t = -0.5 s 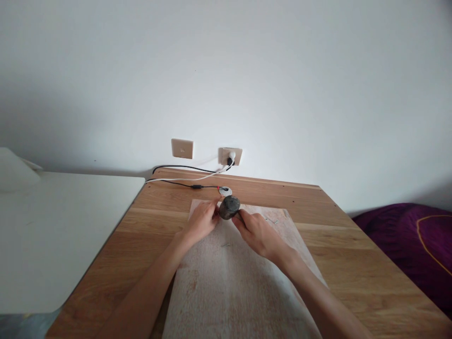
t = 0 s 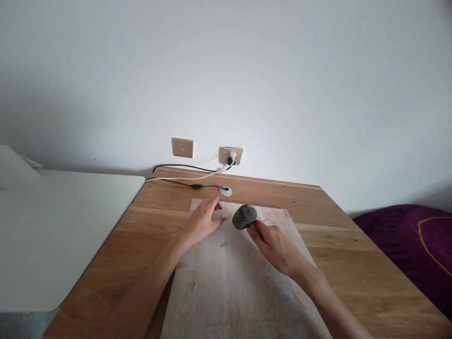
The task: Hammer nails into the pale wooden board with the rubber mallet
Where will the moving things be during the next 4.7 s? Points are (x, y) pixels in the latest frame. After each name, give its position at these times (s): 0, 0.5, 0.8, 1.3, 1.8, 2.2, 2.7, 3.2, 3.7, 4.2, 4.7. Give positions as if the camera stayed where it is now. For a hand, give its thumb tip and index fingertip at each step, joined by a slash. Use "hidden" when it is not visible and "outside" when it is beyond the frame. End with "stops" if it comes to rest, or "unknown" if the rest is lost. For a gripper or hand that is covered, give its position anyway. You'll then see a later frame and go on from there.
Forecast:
rubber mallet with black head and pale handle: (244, 218) (248, 222) (248, 223) (249, 223) (249, 223) (240, 216) (223, 202) (221, 206) (219, 209) (263, 236) (279, 254)
small metal nail: (224, 244) (215, 220) (211, 207) (209, 211) (211, 213) (212, 210) hidden hidden hidden (212, 213) (211, 214)
left hand: (222, 218)/(226, 198) (225, 247)/(235, 248) (214, 211)/(220, 211) (210, 213)/(215, 212) (212, 215)/(215, 214) (211, 214)/(216, 205) (210, 216)/(216, 203) (210, 214)/(215, 202) (208, 214)/(215, 202) (211, 214)/(216, 202) (212, 213)/(215, 203)
right hand: (249, 227)/(251, 237) (254, 234)/(255, 243) (255, 234)/(256, 244) (255, 234)/(257, 243) (254, 234)/(256, 243) (244, 227)/(246, 238) (225, 213)/(226, 220) (225, 217)/(228, 224) (224, 221)/(226, 228) (272, 249)/(272, 251) (262, 263)/(256, 265)

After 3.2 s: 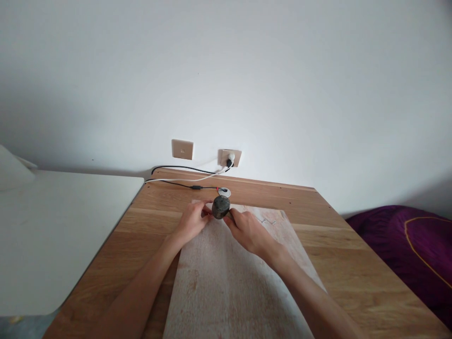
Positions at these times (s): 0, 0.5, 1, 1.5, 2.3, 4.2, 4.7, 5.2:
rubber mallet with black head and pale handle: (221, 207) (219, 210) (263, 236) (278, 253) (291, 256) (375, 257) (349, 257) (288, 255)
pale wooden board: (241, 272) (241, 272) (241, 272) (241, 272) (241, 272) (338, 275) (319, 275) (258, 272)
left hand: (210, 215)/(216, 203) (208, 215)/(215, 202) (212, 215)/(216, 203) (212, 213)/(216, 203) (204, 261)/(206, 252) (273, 218)/(271, 210) (264, 212)/(259, 202) (212, 212)/(210, 201)
right hand: (226, 217)/(228, 224) (225, 221)/(227, 228) (272, 247)/(271, 250) (262, 261)/(256, 264) (305, 337)/(297, 305) unknown

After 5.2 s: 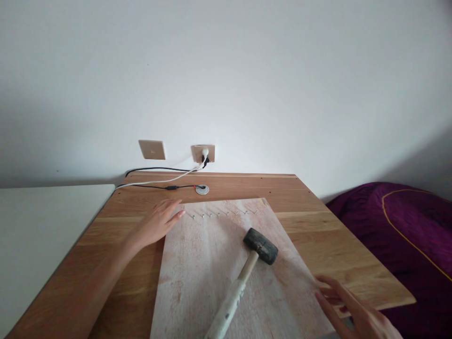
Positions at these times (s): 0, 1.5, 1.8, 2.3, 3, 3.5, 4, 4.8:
left hand: (183, 213)/(183, 202) (200, 216)/(204, 220) (205, 214)/(200, 216) (211, 225)/(209, 223) (217, 216)/(211, 218) (215, 213)/(218, 217) (216, 211)/(217, 213) (205, 224)/(200, 221)
right hand: (321, 296)/(316, 280) (241, 208)/(249, 214) (244, 210)/(245, 213) (250, 209)/(243, 213) (231, 211)/(236, 214) (226, 221)/(228, 219) (228, 212)/(227, 217) (258, 219)/(256, 217)

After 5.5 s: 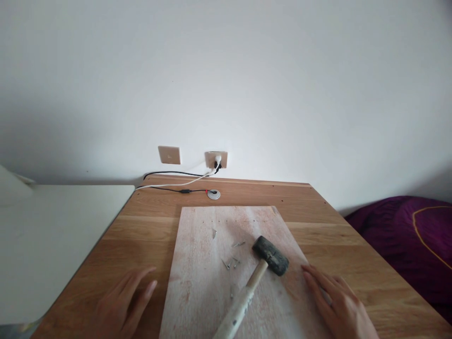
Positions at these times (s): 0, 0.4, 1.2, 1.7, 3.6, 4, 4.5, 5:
rubber mallet with black head and pale handle: (270, 256) (224, 249) (176, 245) (176, 245) (176, 245) (196, 248) (252, 254) (278, 257)
pale wooden board: (237, 274) (193, 269) (143, 268) (143, 268) (142, 271) (164, 271) (221, 277) (243, 268)
left hand: (152, 288)/(157, 273) (110, 299)/(118, 282) unknown
right hand: (309, 281)/(301, 269) (260, 281)/(255, 268) (237, 273)/(234, 282) (252, 268)/(247, 271) (205, 297)/(202, 276) (232, 283)/(226, 269) (291, 282)/(286, 269) (318, 284)/(312, 271)

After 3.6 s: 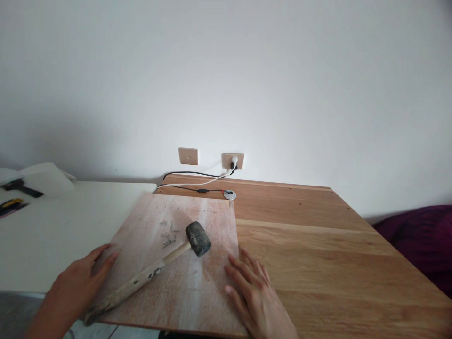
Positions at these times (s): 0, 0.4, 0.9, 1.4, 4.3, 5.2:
rubber mallet with black head and pale handle: (198, 239) (216, 243) (271, 254) (298, 259) (350, 274) (298, 247)
pale wooden board: (173, 258) (192, 259) (244, 270) (256, 265) stops
left hand: (112, 252)/(111, 251) (129, 251)/(128, 252) (185, 267)/(182, 261) (202, 259)/(202, 253) (276, 226)/(280, 228) (276, 229)/(282, 229)
right hand: (227, 289)/(222, 270) (252, 279)/(246, 266) (314, 284)/(307, 272) (343, 289)/(337, 276) (363, 303)/(346, 290) (306, 262)/(304, 267)

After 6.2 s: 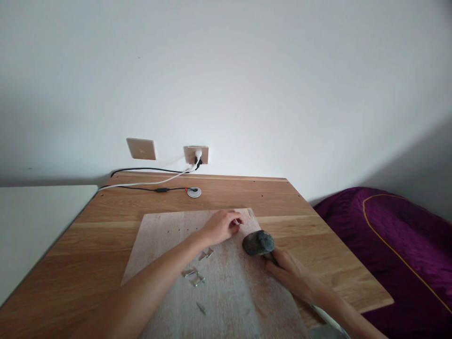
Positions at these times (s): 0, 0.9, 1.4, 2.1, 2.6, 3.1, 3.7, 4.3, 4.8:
rubber mallet with black head and pale handle: (258, 244) (256, 218) (256, 215) (254, 221) (251, 222) (254, 220) (252, 220) (253, 220) (256, 215)
left hand: (236, 227)/(244, 227) (236, 226)/(246, 216) (235, 226)/(244, 219) (237, 228)/(239, 226) stops
right hand: (267, 260)/(264, 264) (259, 230)/(262, 238) (258, 228)/(262, 236) (257, 232)/(259, 239) (255, 232)/(257, 239) (257, 231)/(262, 239) (256, 232)/(259, 240) (254, 232)/(257, 237) (257, 229)/(261, 237)

